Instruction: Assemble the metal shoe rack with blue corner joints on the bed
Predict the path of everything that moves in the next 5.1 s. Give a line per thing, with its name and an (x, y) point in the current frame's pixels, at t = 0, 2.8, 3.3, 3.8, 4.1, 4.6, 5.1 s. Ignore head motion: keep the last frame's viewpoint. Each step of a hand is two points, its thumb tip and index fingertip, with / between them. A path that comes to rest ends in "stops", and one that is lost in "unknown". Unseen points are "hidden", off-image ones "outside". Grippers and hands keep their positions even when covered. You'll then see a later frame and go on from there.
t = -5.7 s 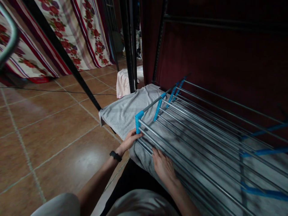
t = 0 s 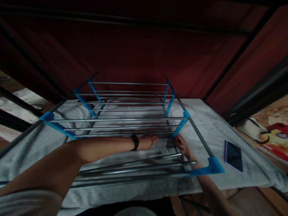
metal shoe rack with blue joints: (130, 126) hidden (94, 158) stops
silver metal rod: (122, 182) (122, 182) (122, 182) (122, 182) (122, 182) (120, 185) (127, 183)

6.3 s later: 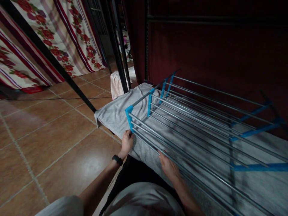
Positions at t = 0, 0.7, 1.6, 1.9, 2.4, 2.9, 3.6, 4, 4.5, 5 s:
metal shoe rack with blue joints: (196, 128) (195, 128) (215, 135) (208, 133) (203, 131) stops
left hand: (133, 135)/(134, 135) (133, 135)/(134, 134) (232, 215)/outside (251, 199)/(260, 191) (235, 212)/outside unknown
right hand: (161, 157)/(156, 154) (160, 157)/(155, 151) outside outside outside/(255, 205) outside/(253, 206) outside/(254, 205) outside/(253, 207) outside/(252, 209) outside/(250, 207)

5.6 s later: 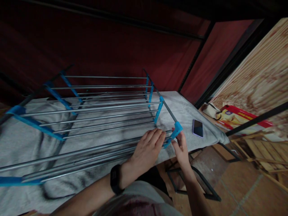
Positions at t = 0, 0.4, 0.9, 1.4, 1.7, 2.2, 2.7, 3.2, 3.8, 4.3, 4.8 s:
metal shoe rack with blue joints: (112, 119) (113, 119) (112, 119) (112, 119) (111, 119) (109, 119) (108, 118) (108, 117) (110, 123) (107, 118) (112, 117)
silver metal rod: (101, 148) (100, 149) (101, 149) (100, 149) (99, 149) (92, 151) (90, 150) (87, 153) (91, 155) (94, 153) (94, 153)
left hand: (159, 145)/(165, 136) (163, 136)/(166, 135) (165, 137)/(170, 131) (163, 137)/(169, 131) (164, 137)/(168, 133) (154, 141)/(153, 135) (149, 141)/(148, 141) (152, 142)/(149, 143) (151, 153)/(153, 144) (101, 166)/(107, 157) (104, 159)/(107, 152)
right hand: (172, 141)/(177, 130) (174, 135)/(172, 128) (173, 135)/(172, 128) (172, 136)/(170, 129) (170, 137)/(171, 128) (182, 122)/(174, 118) (176, 122)/(172, 118) (176, 124)/(173, 119) (182, 126)/(174, 121) (163, 156)/(162, 157) (135, 170)/(127, 171)

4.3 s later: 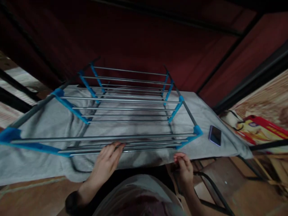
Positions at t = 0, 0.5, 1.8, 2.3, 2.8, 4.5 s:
left hand: (120, 153)/(126, 145) (122, 147)/(125, 141) (98, 169)/(106, 160) (17, 151)/(55, 146) (25, 149)/(53, 146) (24, 147)/(52, 150)
right hand: (178, 156)/(176, 156) (151, 163)/(143, 162) (82, 149)/(80, 151) (75, 150)/(78, 149) (75, 152)/(77, 150) (72, 147)/(73, 148)

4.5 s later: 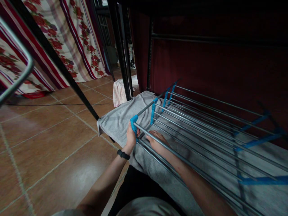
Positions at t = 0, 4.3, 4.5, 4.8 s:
metal shoe rack with blue joints: (199, 138) (194, 136) (189, 129) (194, 134)
silver metal rod: (178, 167) (185, 167) stops
left hand: (130, 122)/(137, 131) (129, 136)/(133, 138) (136, 144)/(138, 144) (166, 172)/(172, 172)
right hand: (146, 137)/(145, 137) (179, 179)/(174, 174) (179, 181)/(174, 172) (194, 201)/(188, 188)

